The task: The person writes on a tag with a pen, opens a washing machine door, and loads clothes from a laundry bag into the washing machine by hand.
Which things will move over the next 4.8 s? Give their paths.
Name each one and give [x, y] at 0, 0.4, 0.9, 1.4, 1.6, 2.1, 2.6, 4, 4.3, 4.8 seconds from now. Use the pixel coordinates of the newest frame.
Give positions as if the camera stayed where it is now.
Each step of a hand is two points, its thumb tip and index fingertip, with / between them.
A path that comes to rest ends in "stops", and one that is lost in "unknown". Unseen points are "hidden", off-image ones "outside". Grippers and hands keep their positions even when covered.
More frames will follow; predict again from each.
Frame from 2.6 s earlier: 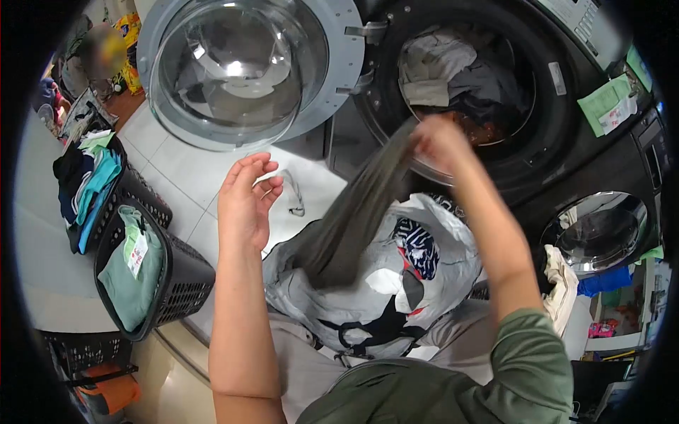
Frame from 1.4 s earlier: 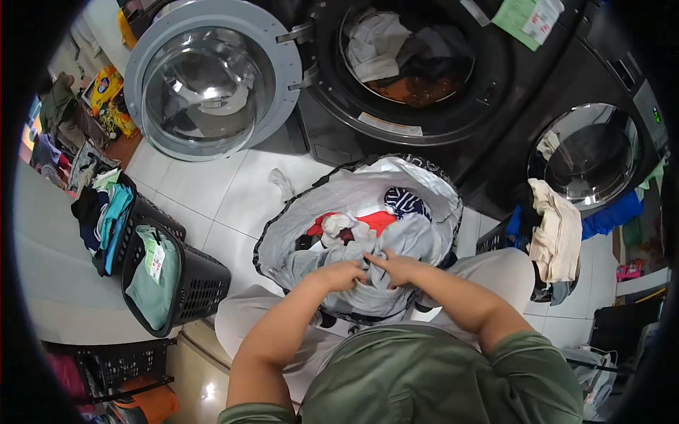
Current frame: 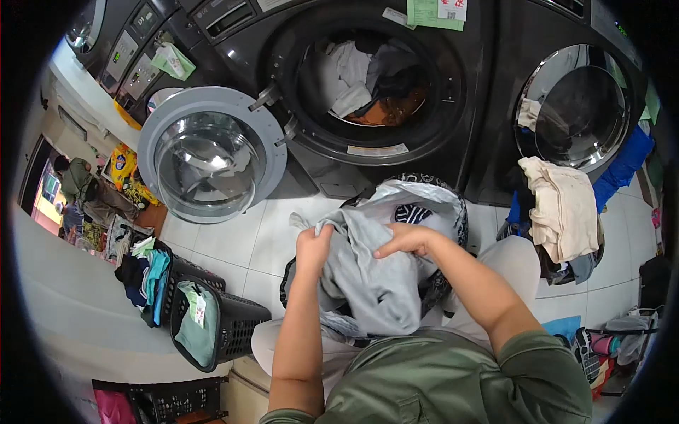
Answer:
light blue-grey sweatpants: [369, 270] [378, 253] [358, 268] [360, 238] [392, 233] [384, 234] [393, 245] [351, 247] [335, 258] [334, 310]
left hand: [327, 228]/[324, 230] [370, 245]/[379, 243] [362, 246]/[369, 242] [379, 225]/[387, 220] [356, 236]/[365, 229] [181, 283]/[177, 277] [335, 238]/[337, 226] [281, 278]/[283, 272] [362, 263]/[355, 259] [370, 273]/[372, 263]
right hand: [378, 241]/[375, 226] [335, 313]/[309, 275] [336, 336]/[333, 314] [350, 272]/[353, 243] [409, 182]/[418, 170] [465, 122]/[462, 110] [317, 288]/[305, 286] [393, 197]/[379, 202] [357, 232]/[352, 223] [356, 286]/[351, 276]

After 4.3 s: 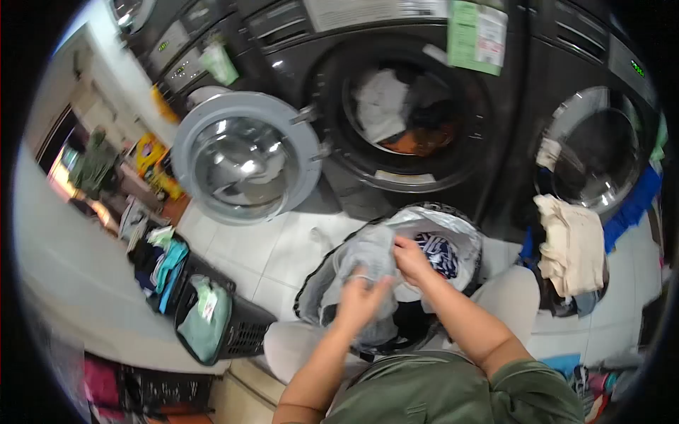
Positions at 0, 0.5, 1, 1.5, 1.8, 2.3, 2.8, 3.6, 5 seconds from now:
light blue-grey sweatpants: [363, 270] [381, 305] [354, 198] [325, 230] [355, 252] [402, 259] [395, 103] stops
left hand: [386, 278]/[378, 274] [393, 287]/[396, 279] [228, 126]/[248, 109] [212, 265]/[195, 249] [322, 244]/[312, 226] [333, 235]/[322, 241] [260, 235]/[257, 234] [319, 239]/[314, 234] [368, 266]/[366, 247]
right hand: [382, 250]/[378, 242] [373, 302]/[369, 292] [373, 297]/[367, 233] [372, 163]/[352, 166] [319, 229]/[304, 191] [382, 207]/[381, 201] [409, 153]/[406, 138] [382, 272]/[381, 264] [388, 227]/[380, 206]

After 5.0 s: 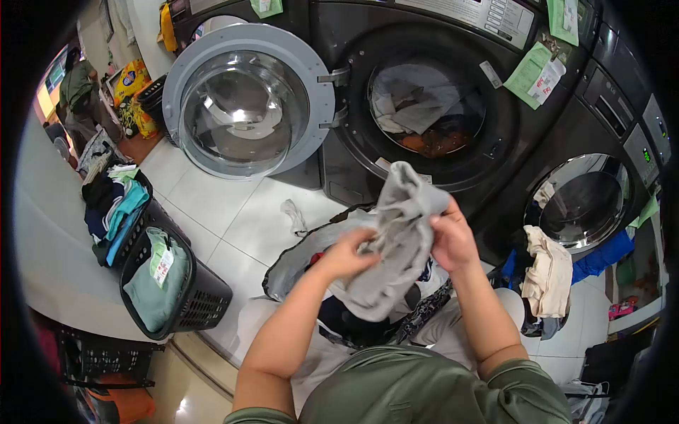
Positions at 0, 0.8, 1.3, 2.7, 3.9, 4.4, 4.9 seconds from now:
pale beige-grey pants with grey waistband: [395, 244] [389, 238] [401, 214] [315, 253] [406, 249] [408, 255] [427, 261]
left hand: [380, 255]/[378, 234] [320, 210]/[316, 202] [356, 242]/[348, 213] [279, 195]/[295, 172] [367, 267]/[366, 246] [412, 279]/[404, 271] [437, 317]/[434, 305]
right hand: [431, 219]/[423, 195] [491, 199]/[484, 180] [435, 182]/[418, 153] [382, 267]/[373, 252] [442, 222]/[427, 221] [435, 235]/[414, 231] [432, 242]/[412, 241]

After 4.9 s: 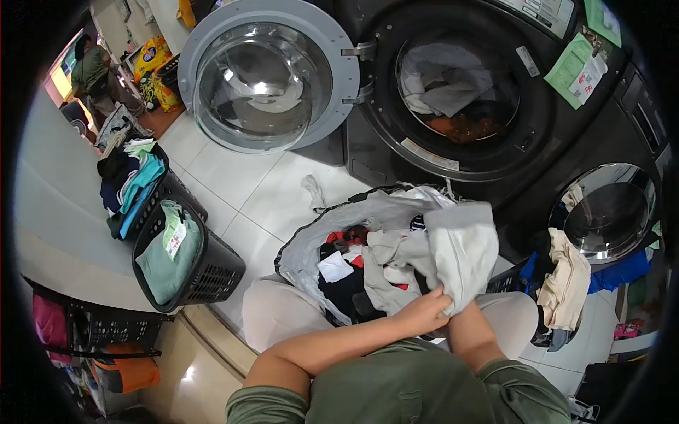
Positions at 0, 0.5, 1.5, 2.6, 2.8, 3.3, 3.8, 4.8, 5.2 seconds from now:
pale beige-grey pants with grey waistband: [446, 254] [446, 269] [399, 113] [475, 108] stops
navy and white striped shirt: [418, 224] [418, 224] [418, 224] [418, 224] [420, 227] [419, 231] [423, 214] [374, 155] [369, 268]
left hand: [449, 315]/[447, 303] [441, 307]/[428, 304] [342, 182]/[365, 175] [314, 163]/[314, 168] [322, 164]/[322, 169] [349, 164]/[346, 163] [339, 162]/[337, 162] [375, 183]/[368, 165] [348, 171]/[339, 171]
right hand: [453, 234]/[433, 231] [459, 236]/[442, 233] [465, 76]/[467, 37] [423, 187]/[431, 185] [425, 244]/[430, 240] [436, 220]/[445, 218] [465, 188]/[464, 184] [406, 159]/[421, 104] [380, 241]/[376, 236]

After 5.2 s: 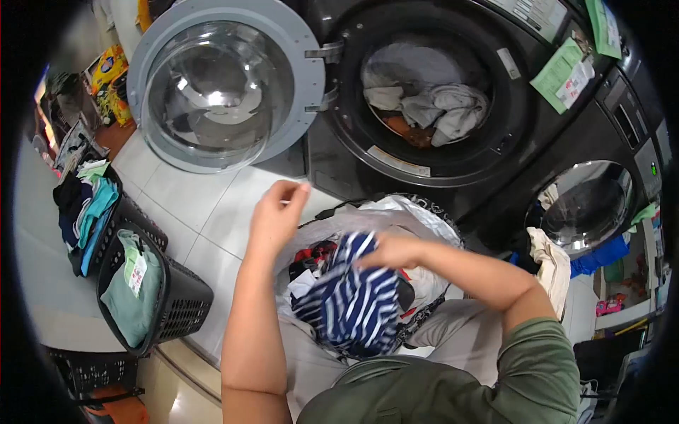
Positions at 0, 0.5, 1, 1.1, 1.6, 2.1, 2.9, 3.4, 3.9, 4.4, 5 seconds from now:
pale beige-grey pants with grey waistband: [448, 109] [448, 109] [433, 112] [427, 111] [433, 116] stops
navy and white striped shirt: [352, 299] [446, 72] [444, 69] [444, 69] [429, 72] [422, 74] [409, 96] stops
red long-sleeved garment: hidden hidden hidden hidden hidden hidden [358, 267] [418, 203] [442, 168] [364, 97] [438, 108]
left hand: [319, 193]/[308, 193] [301, 194]/[295, 188] [314, 206]/[307, 199] [315, 210]/[308, 202] [323, 195]/[317, 189] [325, 198]/[320, 191] [317, 201]/[312, 196] [365, 220]/[353, 188] [386, 199]/[388, 192] [317, 185]/[303, 168] [299, 194]/[295, 190]
right hand: [360, 267]/[354, 260] [475, 90]/[475, 89] [449, 122]/[451, 111] [445, 117]/[446, 101] [461, 91]/[459, 75] [452, 80]/[453, 78] [371, 266]/[383, 258] [470, 174]/[462, 158] [543, 77]/[525, 29] [405, 125]/[384, 119] [452, 121]/[453, 109]

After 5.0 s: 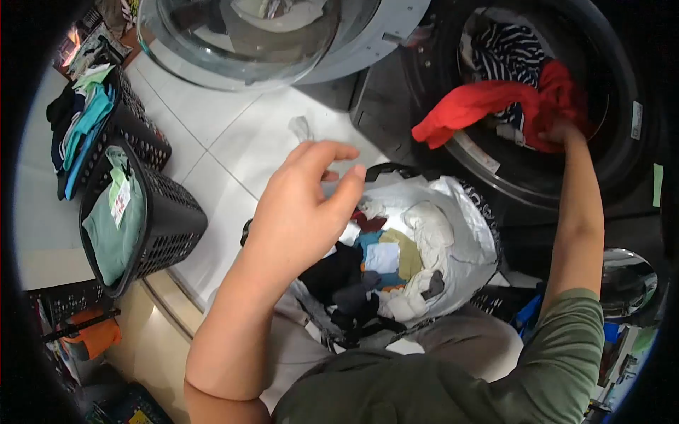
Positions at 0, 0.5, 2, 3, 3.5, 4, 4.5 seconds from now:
black garment: [332, 273] [332, 273] [559, 251] hidden hidden hidden hidden
white garment: [430, 235] [430, 235] [430, 235] [430, 235] [429, 241] [549, 199] [532, 89]
left hand: [355, 172]/[348, 159] [357, 169]/[348, 161] [403, 216]/[388, 150] [362, 183]/[344, 167] [389, 192]/[372, 175] [468, 246]/[461, 198] [387, 157]/[368, 159]
right hand: [543, 127]/[548, 114] [366, 267]/[373, 249] [607, 206]/[593, 210] [463, 167]/[459, 169] [431, 238]/[443, 231] [581, 183]/[567, 146] [538, 108]/[536, 92]

